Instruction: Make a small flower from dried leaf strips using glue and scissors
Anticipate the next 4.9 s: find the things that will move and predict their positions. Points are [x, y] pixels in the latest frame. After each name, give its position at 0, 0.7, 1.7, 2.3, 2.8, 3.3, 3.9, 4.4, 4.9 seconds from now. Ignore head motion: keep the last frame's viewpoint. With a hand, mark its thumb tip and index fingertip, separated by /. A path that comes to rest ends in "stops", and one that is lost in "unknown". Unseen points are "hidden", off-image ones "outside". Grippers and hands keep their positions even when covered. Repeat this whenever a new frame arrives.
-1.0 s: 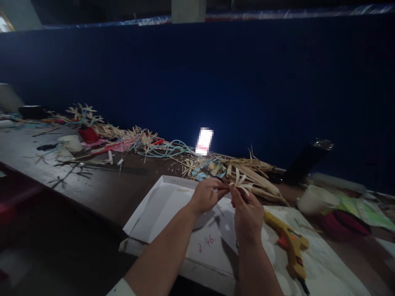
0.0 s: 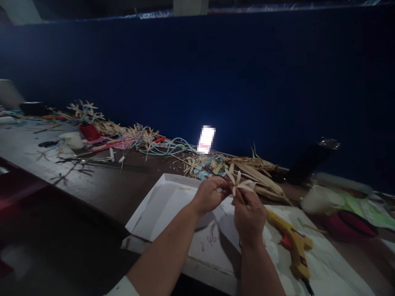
dried leaf flower on a thin stem: [237, 184] [235, 185] [235, 183] [219, 169] [219, 168] [196, 161] [213, 169] [189, 160] [194, 162]
left hand: [230, 190]/[232, 191] [228, 188]/[229, 191] [226, 188]/[228, 191] [224, 181]/[222, 184] [225, 183]/[223, 185] [208, 166]/[207, 168] [219, 170]/[216, 174] [201, 161]/[199, 167] [208, 164]/[207, 167]
right hand: [234, 189]/[231, 188] [233, 189]/[232, 188] [231, 190]/[231, 186] [242, 185]/[241, 181] [237, 185]/[235, 186] [246, 190]/[252, 185] [231, 188]/[239, 172] [237, 186]/[229, 188] [240, 185]/[246, 177]

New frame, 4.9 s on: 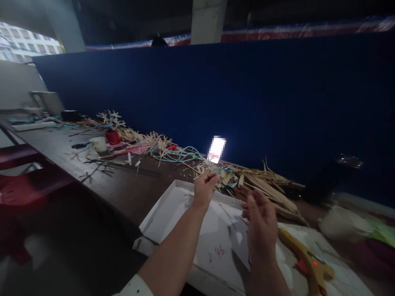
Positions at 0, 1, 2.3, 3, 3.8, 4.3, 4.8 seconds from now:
dried leaf flower on a thin stem: [206, 171] [229, 185] [246, 199] [218, 178] [212, 175] [216, 175] [220, 175]
left hand: [219, 174]/[217, 177] [230, 186]/[231, 187] [242, 201]/[245, 203] [223, 180]/[224, 182] [219, 177]/[221, 177] [225, 180]/[226, 179] [226, 180]/[227, 180]

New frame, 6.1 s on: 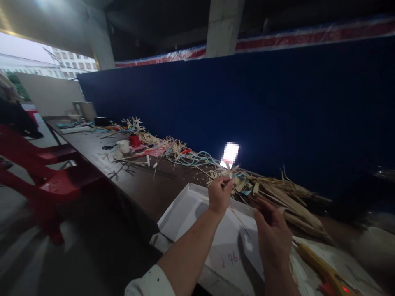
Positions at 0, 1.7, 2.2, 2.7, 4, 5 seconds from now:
dried leaf flower on a thin stem: [227, 175] [181, 161] [180, 164] hidden [258, 199] [222, 180]
left hand: [233, 179]/[233, 180] [179, 163]/[177, 164] [170, 163]/[170, 163] unknown
right hand: [255, 207]/[260, 199] [251, 208]/[251, 202] [250, 209]/[250, 201] [249, 209]/[248, 203] [259, 203]/[254, 200] [269, 192]/[269, 189]

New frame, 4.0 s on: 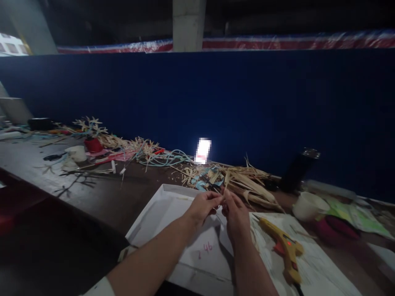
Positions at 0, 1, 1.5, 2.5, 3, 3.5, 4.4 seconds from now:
dried leaf flower on a thin stem: [225, 187] [193, 176] [197, 176] [197, 176] [197, 176] [193, 175] [197, 172]
black-handled scissors: hidden hidden [213, 187] [219, 180] [224, 180] [213, 186] [217, 186]
left hand: [224, 196]/[221, 200] [199, 182]/[199, 184] [200, 183]/[200, 185] [200, 183]/[202, 187] [198, 181]/[199, 185] [195, 180]/[197, 183] [197, 178]/[196, 179]
right hand: [226, 191]/[222, 189] [232, 180]/[233, 177] [213, 192]/[213, 186] [223, 179]/[220, 179] [226, 178]/[221, 177] [210, 185]/[208, 183] [212, 183]/[212, 182]

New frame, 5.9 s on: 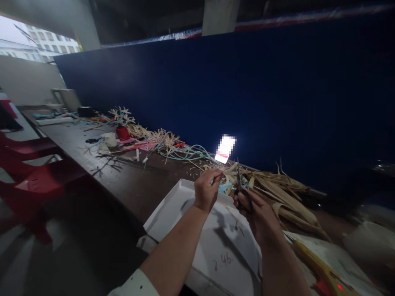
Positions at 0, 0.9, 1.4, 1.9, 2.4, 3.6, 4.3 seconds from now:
dried leaf flower on a thin stem: [228, 172] [227, 171] [228, 171] [229, 171] [229, 172] [215, 167] [214, 169]
left hand: [219, 175]/[225, 173] [218, 175]/[223, 172] [219, 174]/[223, 171] [220, 174]/[223, 172] [221, 175]/[224, 172] [210, 169]/[213, 164] [210, 169]/[213, 164]
right hand: [239, 195]/[237, 185] [241, 194]/[238, 186] [241, 196]/[239, 186] [240, 196]/[239, 186] [239, 196]/[239, 186] [240, 202]/[232, 194] [238, 202]/[232, 194]

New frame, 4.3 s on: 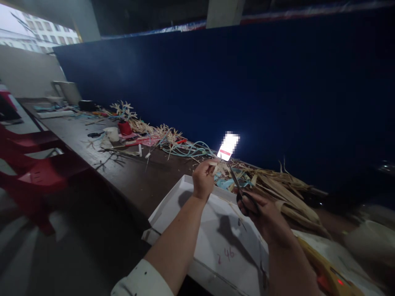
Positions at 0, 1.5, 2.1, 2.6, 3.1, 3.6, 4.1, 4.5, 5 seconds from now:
dried leaf flower on a thin stem: [219, 165] [232, 168] [234, 169] [235, 169] [235, 169] [234, 169] [226, 165] stops
black-handled scissors: [241, 194] [245, 189] [245, 190] [246, 189] [245, 186] [250, 194] [248, 196] [247, 196] [246, 199]
left hand: [215, 166]/[218, 161] [225, 169]/[227, 168] [226, 171]/[229, 169] [226, 172]/[229, 169] [225, 172]/[229, 169] [226, 171]/[228, 169] [226, 168]/[226, 167] [225, 168]/[226, 170] [224, 169]/[228, 170]
right hand: [243, 198]/[236, 190] [243, 193]/[242, 183] [242, 194]/[242, 183] [243, 193]/[242, 183] [243, 191]/[243, 181] [248, 192]/[252, 197] [245, 192]/[249, 194] [245, 193]/[248, 195] [245, 196]/[249, 198]

